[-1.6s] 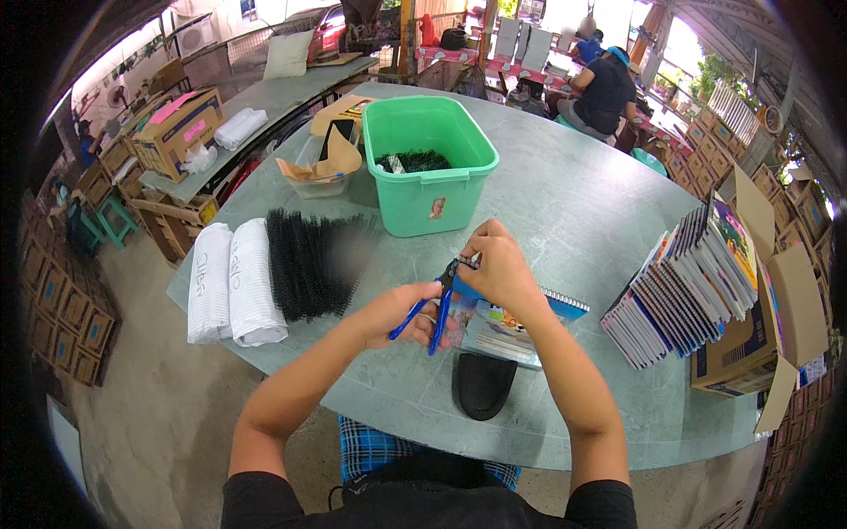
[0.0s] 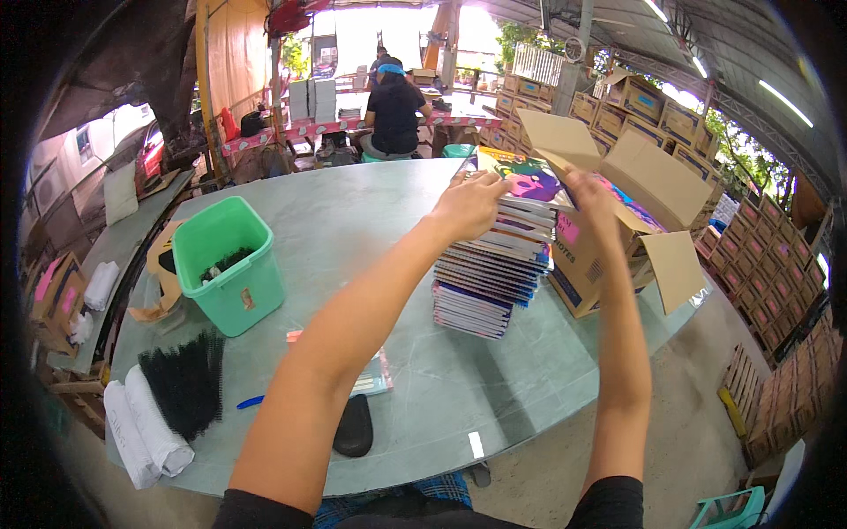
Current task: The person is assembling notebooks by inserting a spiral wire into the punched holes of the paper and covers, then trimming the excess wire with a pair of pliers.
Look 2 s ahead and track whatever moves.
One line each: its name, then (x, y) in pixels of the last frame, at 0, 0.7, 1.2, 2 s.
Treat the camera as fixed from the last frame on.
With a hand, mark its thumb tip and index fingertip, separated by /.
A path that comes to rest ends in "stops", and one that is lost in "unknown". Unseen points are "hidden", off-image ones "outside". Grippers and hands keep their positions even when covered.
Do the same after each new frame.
notebook with purple and yellow cartoon cover: (525, 179) (507, 171) stops
left hand: (490, 197)/(504, 186) (480, 180)/(462, 163) outside (484, 394)/(484, 371)
right hand: (571, 174)/(563, 171) (547, 202)/(554, 185) (545, 393)/(558, 380) (525, 376)/(553, 356)

